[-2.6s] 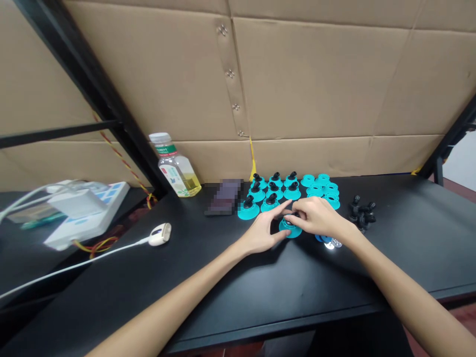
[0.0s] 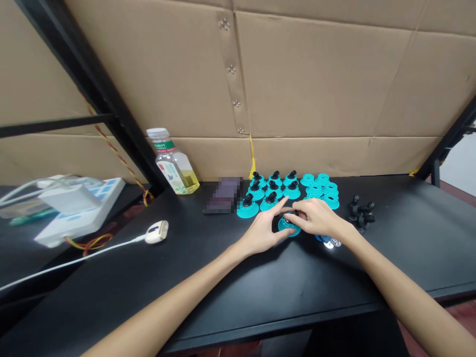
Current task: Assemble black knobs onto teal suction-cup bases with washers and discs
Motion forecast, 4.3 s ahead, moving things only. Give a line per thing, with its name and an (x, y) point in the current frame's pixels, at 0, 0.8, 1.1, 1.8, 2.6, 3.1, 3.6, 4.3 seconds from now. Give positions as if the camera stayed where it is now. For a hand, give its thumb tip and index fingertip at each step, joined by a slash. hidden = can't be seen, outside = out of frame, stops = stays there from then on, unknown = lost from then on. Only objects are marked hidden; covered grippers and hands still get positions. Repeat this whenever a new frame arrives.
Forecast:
teal suction-cup base: (289, 227) (293, 209) (290, 205) stops
black knob: (289, 216) (294, 197) stops
teal suction-cup base: (308, 180) (308, 180) (308, 180) (306, 181) (297, 218) stops
perforated metal disc: hidden hidden hidden hidden hidden (326, 220) (326, 219) (318, 207)
left hand: (295, 230)/(292, 196) (288, 219)/(289, 195) (285, 215)/(287, 213) (288, 224)/(287, 224) (286, 213)/(287, 206) (293, 230)/(297, 208) stops
right hand: (287, 216)/(295, 221) (292, 200)/(302, 206) (289, 193)/(298, 197) (306, 180)/(308, 176) (300, 218)/(302, 221) (334, 210)/(330, 213) (332, 221)/(323, 218) (317, 211)/(320, 212)

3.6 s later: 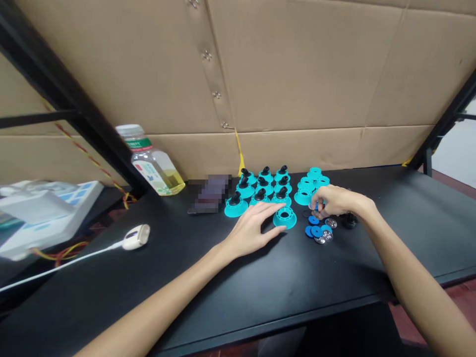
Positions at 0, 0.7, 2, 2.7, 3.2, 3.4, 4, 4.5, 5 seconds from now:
perforated metal disc: (318, 214) (308, 203) (281, 211) (285, 213) (285, 214) (285, 215) (282, 215) (280, 209) (281, 209)
left hand: (285, 228)/(288, 206) (284, 224)/(286, 206) (272, 212)/(278, 207) (271, 211)/(275, 206) (280, 221)/(283, 210) (280, 222)/(285, 217) (283, 226)/(281, 218) (281, 219)/(277, 212) (282, 220)/(280, 213)
right hand: (324, 217)/(315, 213) (307, 207)/(311, 208) (282, 215)/(282, 211) (285, 218)/(286, 213) (289, 209)/(289, 209) (289, 208)/(292, 212) (288, 206)/(289, 210) (281, 195)/(278, 196) (281, 196)/(277, 195)

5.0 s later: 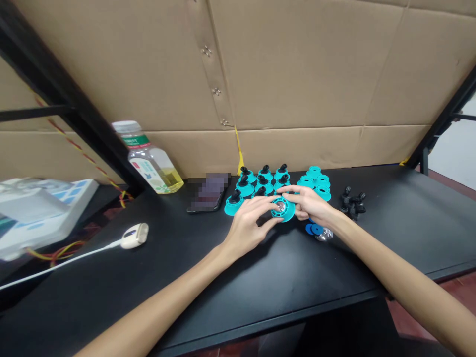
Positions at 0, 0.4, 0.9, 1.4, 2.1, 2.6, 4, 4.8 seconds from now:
left hand: (282, 217)/(280, 211) (282, 218)/(282, 209) (282, 219)/(283, 214) (283, 220)/(285, 215) (283, 221)/(283, 209) (283, 221)/(284, 203) stops
right hand: (282, 194)/(277, 193) (282, 194)/(278, 195) (302, 182)/(302, 189) (319, 206)/(317, 203) (318, 207)/(317, 203) (317, 205)/(322, 204) (315, 204)/(317, 205) (318, 210)/(316, 204)

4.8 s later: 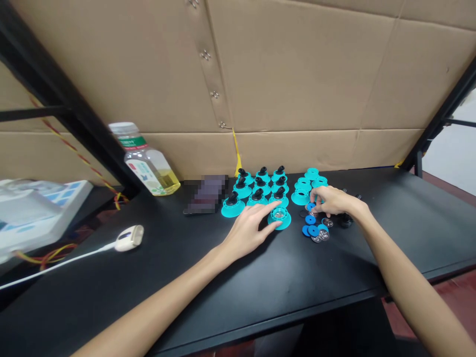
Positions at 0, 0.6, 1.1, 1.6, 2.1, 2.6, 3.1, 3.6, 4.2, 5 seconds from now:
blue washer: (311, 207) (290, 206) (279, 213) stops
thin black ring: hidden hidden hidden hidden hidden (305, 215) (301, 211) (279, 210) (280, 213) (280, 215)
left hand: (280, 222)/(281, 203) (280, 222)/(277, 192) (281, 222)/(280, 206) (281, 223)/(281, 212) (281, 223)/(283, 216) (281, 223)/(283, 218) (280, 222)/(281, 208) (281, 223)/(278, 203) (282, 223)/(280, 211) (282, 224)/(281, 220)
right hand: (315, 212)/(313, 206) (291, 202)/(294, 205) (281, 209)/(280, 212) (289, 204)/(282, 199) (310, 215)/(311, 213) (305, 216)/(305, 211) (301, 214)/(303, 208) (278, 207)/(280, 210) (281, 211)/(281, 212) (286, 213)/(282, 214)

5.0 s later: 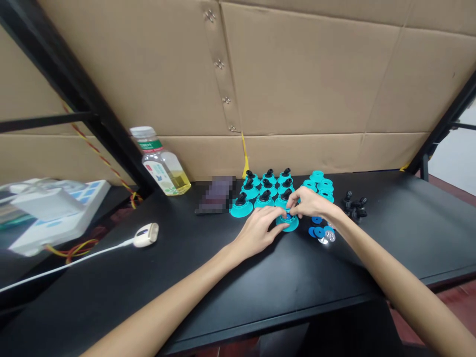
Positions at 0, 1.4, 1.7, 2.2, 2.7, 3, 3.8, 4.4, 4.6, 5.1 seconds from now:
black knob: hidden (345, 198) (343, 184) (289, 213) stops
left hand: (289, 225)/(288, 220) (289, 223)/(292, 210) (288, 225)/(291, 202) (289, 225)/(285, 194) stops
right hand: (293, 214)/(289, 214) (343, 197)/(347, 195) (341, 185)/(341, 185) (283, 206)/(292, 209) (285, 210)/(291, 214) (289, 214)/(282, 204) (287, 216)/(285, 208) (285, 215)/(286, 210) (284, 214)/(290, 210) (282, 211)/(291, 215)

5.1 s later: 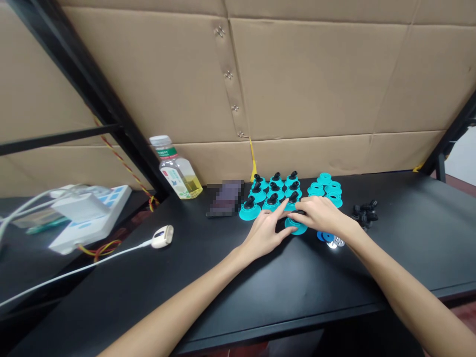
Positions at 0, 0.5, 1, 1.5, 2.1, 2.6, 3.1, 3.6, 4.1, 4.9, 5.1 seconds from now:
black knob: (297, 213) hidden hidden hidden (302, 204) (298, 213) stops
right hand: (290, 213)/(299, 217) (296, 213)/(305, 222) (293, 209)/(301, 217) (296, 211)/(305, 222) (296, 209)/(299, 209) (298, 217)/(295, 217) (297, 216)/(296, 214) (295, 214)/(300, 216) (293, 216)/(302, 220) (298, 220)/(293, 216) (299, 219)/(294, 216)

